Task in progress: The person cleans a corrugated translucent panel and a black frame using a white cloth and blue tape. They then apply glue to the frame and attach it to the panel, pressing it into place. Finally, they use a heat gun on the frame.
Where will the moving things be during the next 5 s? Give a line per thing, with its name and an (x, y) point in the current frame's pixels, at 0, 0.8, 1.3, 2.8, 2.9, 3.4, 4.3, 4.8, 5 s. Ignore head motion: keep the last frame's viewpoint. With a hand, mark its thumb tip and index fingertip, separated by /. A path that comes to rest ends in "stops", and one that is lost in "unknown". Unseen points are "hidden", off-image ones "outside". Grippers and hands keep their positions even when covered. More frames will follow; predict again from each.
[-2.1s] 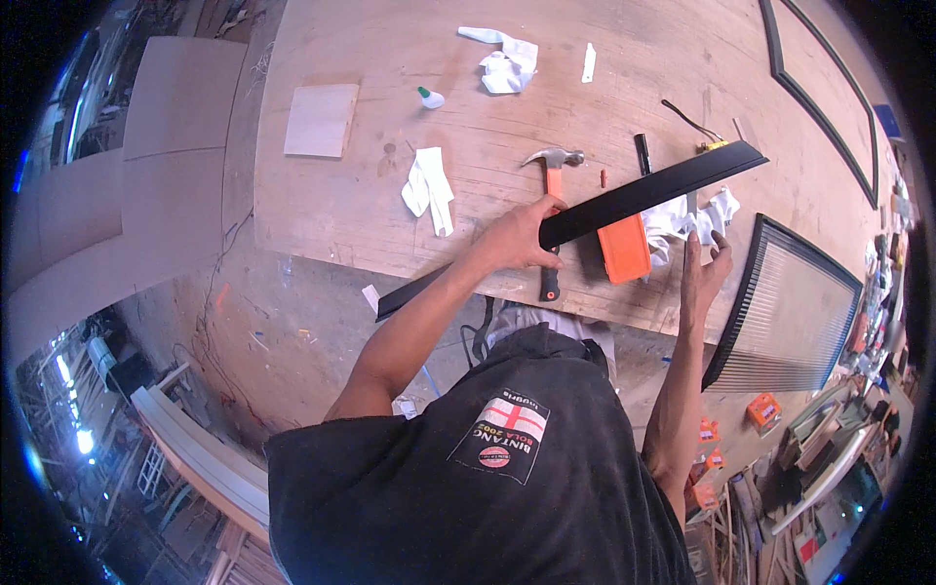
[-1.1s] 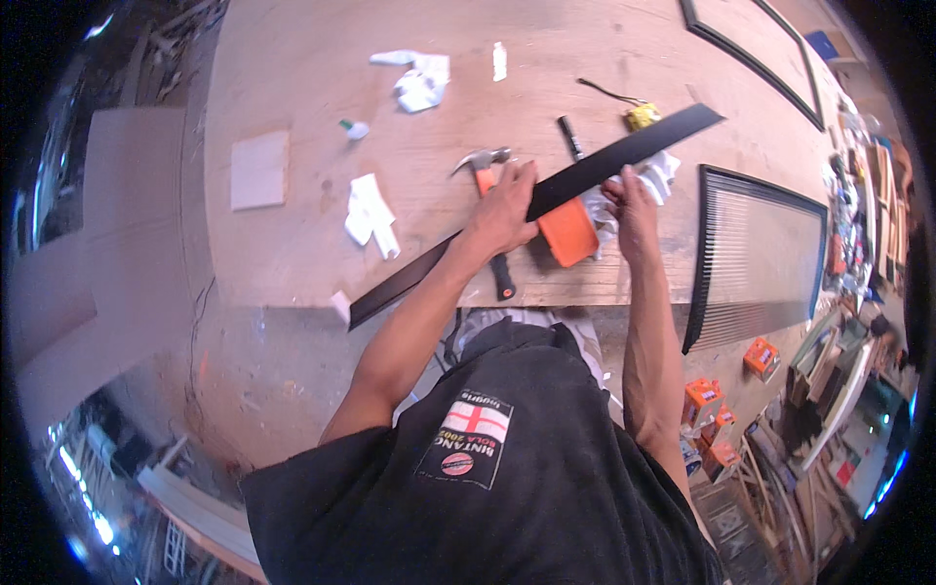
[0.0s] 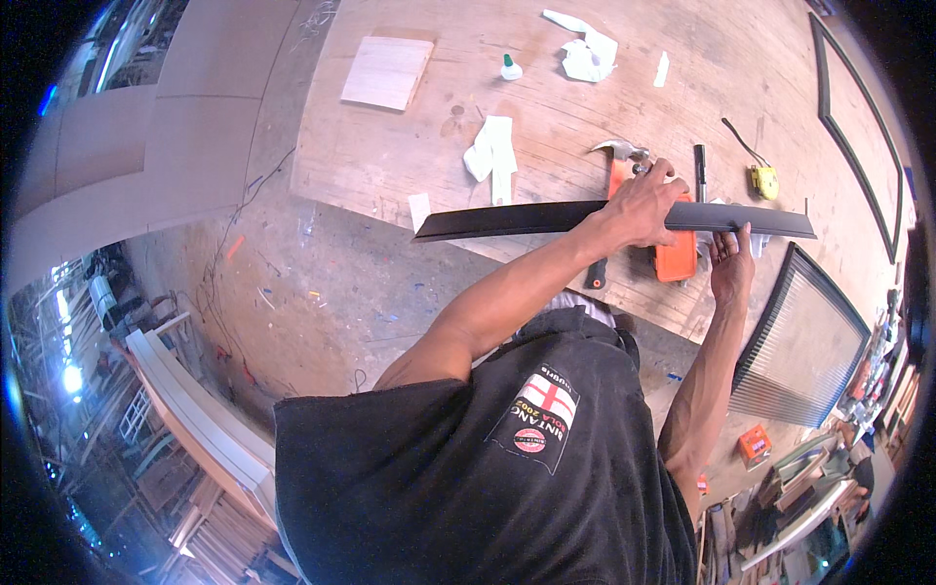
long black frame strip: (651, 216) (621, 222) (612, 220) (673, 173) stops
crumpled white cloth: (588, 54) (588, 54) (588, 54) (648, 384) (652, 416) (665, 478) (735, 391) (738, 396) (722, 398)
left hand: (668, 240)/(683, 191) (393, 261)/(422, 246) (403, 249)/(427, 239) (641, 398)/(654, 341) (646, 423)/(658, 391) (665, 476)/(656, 478) (749, 368)/(790, 361) (751, 373)/(790, 364) (757, 378)/(791, 364)
right hand: (749, 225)/(733, 218) (612, 264)/(619, 222) (523, 266)/(516, 211) (643, 405)/(648, 398) (653, 433)/(655, 426) (660, 477)/(672, 472) (733, 404)/(738, 388) (732, 408)/(738, 393) (721, 407)/(725, 392)

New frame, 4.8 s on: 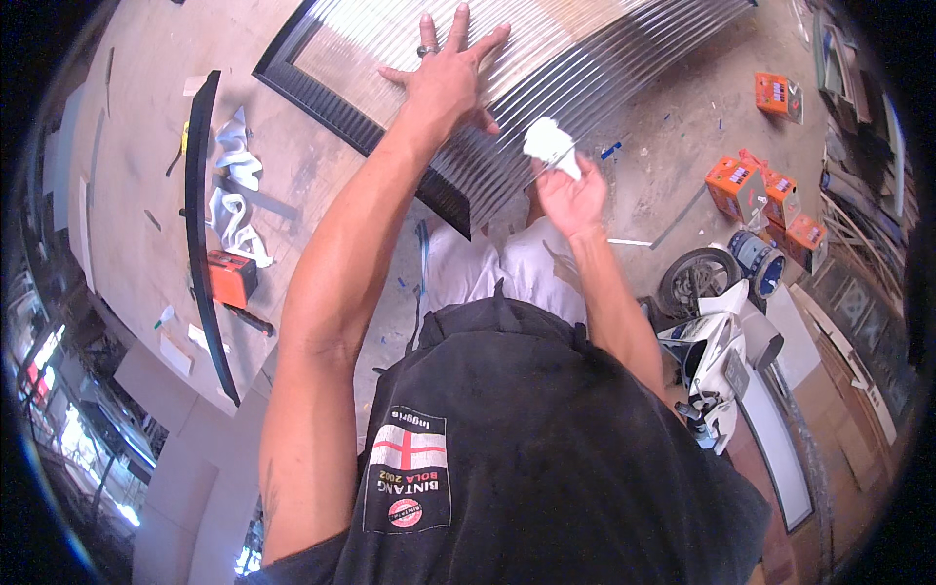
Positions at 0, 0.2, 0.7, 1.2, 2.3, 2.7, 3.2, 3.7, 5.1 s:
crumpled white cloth: (550, 145) (518, 186) (520, 184) (513, 187) (557, 118) (574, 106) (501, 167) (552, 155) (592, 89)
left hand: (487, 125)/(512, 32) (487, 123)/(509, 30) (487, 126)/(510, 28) (485, 124)/(508, 29) (485, 119)/(510, 29) (483, 122)/(510, 32) (483, 129)/(509, 34) (482, 128)/(507, 33) (471, 147)/(497, 42)
right hand: (575, 158)/(549, 141) (555, 181)/(529, 167) (550, 186)/(524, 174) (547, 181)/(521, 168) (597, 129)/(558, 111) (620, 128)/(572, 102) (541, 150)/(508, 144) (565, 160)/(565, 142) (602, 97)/(592, 82)

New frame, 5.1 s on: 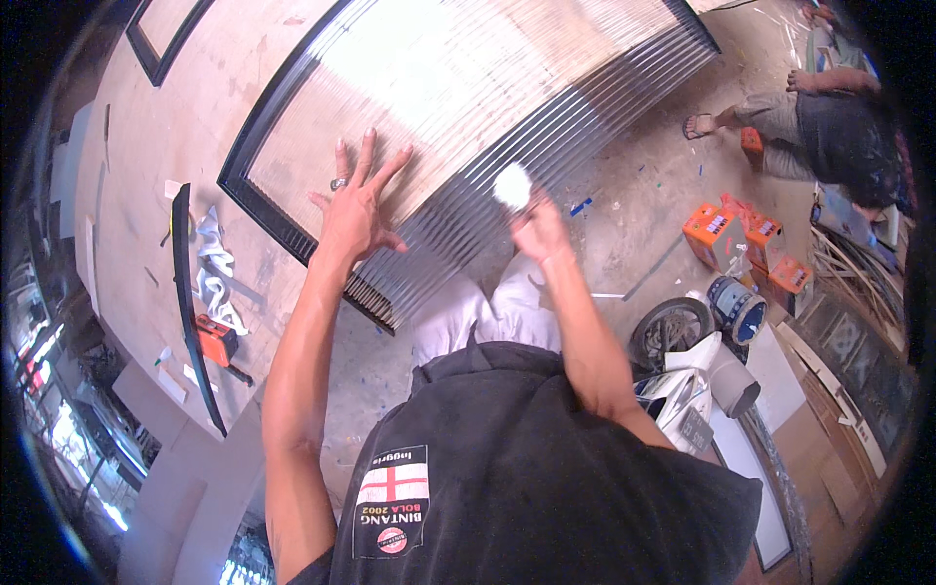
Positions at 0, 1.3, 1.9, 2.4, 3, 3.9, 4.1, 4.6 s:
crumpled white cloth: (512, 186) (628, 108) (658, 78) (664, 76) (675, 65) (689, 71) (711, 82) (673, 75)
left hand: (393, 254)/(413, 152) (388, 263)/(402, 164) (387, 265)/(395, 166) (442, 226)/(419, 130) (565, 100)/(550, 12) (565, 100)/(549, 14) unknown
right hand: (535, 182)/(526, 167) (636, 119)/(635, 109) (659, 90)/(661, 76) (674, 85)/(668, 71) (684, 79)/(681, 65) (699, 79)/(696, 68) (710, 90)/(708, 79) (679, 84)/(675, 69)

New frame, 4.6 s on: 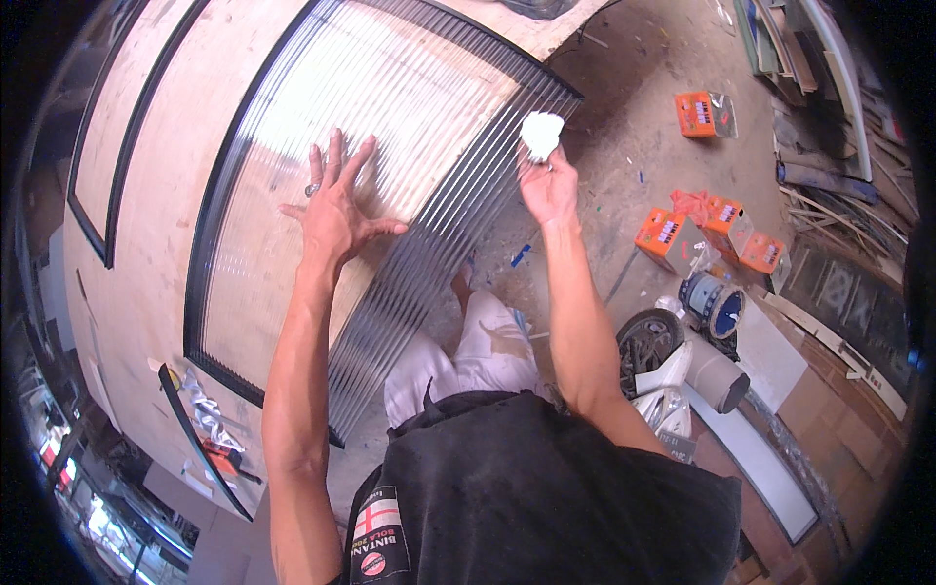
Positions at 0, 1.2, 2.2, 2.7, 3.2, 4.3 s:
crumpled white cloth: (541, 135) (486, 264) (479, 237) (523, 171) (514, 197) (518, 162)
left hand: (408, 240)/(370, 146) (410, 243)/(373, 146) (410, 238)/(374, 144) (411, 233)/(376, 140) (408, 230)/(376, 139) (409, 220)/(377, 133)
right hand: (550, 143)/(543, 125) (504, 252)/(492, 240) (496, 234)/(478, 225) (523, 180)/(524, 166) (525, 201)/(524, 190) (519, 189)/(512, 171)

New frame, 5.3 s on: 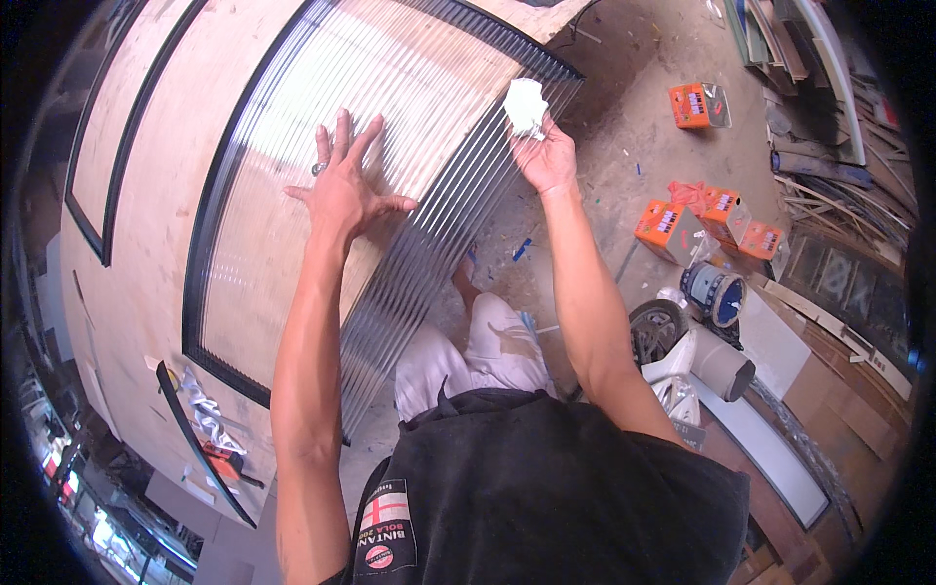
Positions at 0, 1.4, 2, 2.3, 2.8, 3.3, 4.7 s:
crumpled white cloth: (525, 107) (569, 105) (586, 135) (563, 108) (478, 209) (398, 326) (427, 301)
right hand: (546, 114)/(531, 102) (584, 100)/(576, 88) (607, 132)/(597, 119) (583, 112)/(568, 98) (500, 214)/(482, 199) (413, 331)/(399, 314) (430, 309)/(430, 287)

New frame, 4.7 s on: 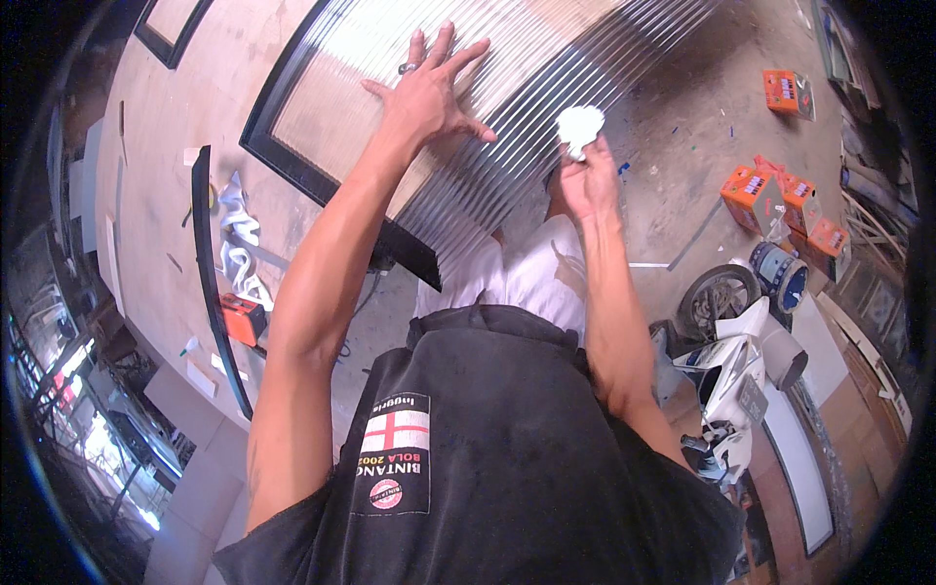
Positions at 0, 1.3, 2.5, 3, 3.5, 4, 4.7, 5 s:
crumpled white cloth: (579, 129) (494, 216) (517, 249) (545, 152) (496, 207) (476, 267) (584, 239) (583, 237)
right hand: (582, 137)/(585, 115) (507, 216)/(496, 208) (525, 240)/(513, 223) (593, 148)/(557, 137) (577, 193)/(505, 185) (511, 246)/(475, 249) (561, 239)/(592, 200) (582, 233)/(593, 228)

